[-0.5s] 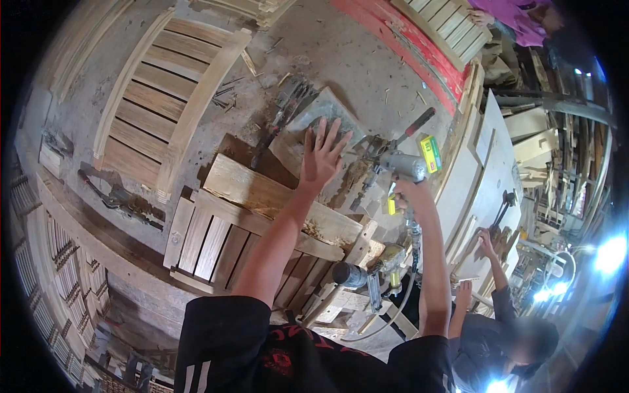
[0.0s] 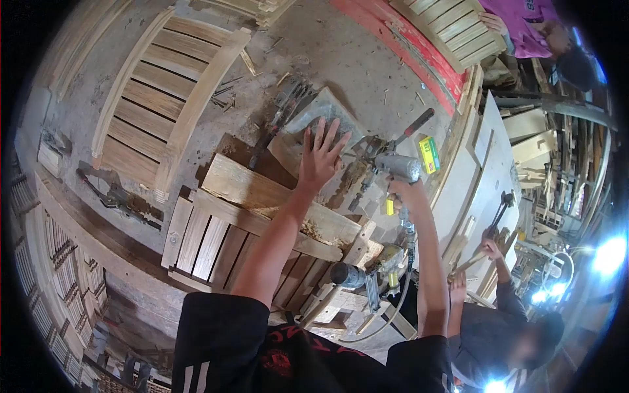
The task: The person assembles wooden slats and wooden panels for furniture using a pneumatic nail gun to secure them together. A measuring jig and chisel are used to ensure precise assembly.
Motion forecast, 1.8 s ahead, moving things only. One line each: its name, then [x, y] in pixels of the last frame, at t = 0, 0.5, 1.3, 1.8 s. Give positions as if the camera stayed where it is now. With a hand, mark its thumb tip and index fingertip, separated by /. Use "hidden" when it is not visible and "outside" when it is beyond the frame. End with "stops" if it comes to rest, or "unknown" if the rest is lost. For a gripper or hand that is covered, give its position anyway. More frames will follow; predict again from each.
silver pneumatic nail gun: [397, 168] [393, 166] [415, 154] [413, 147]
right hand: [391, 184]/[391, 182] [391, 185]/[390, 180] [408, 173]/[407, 166] [405, 161]/[404, 161]

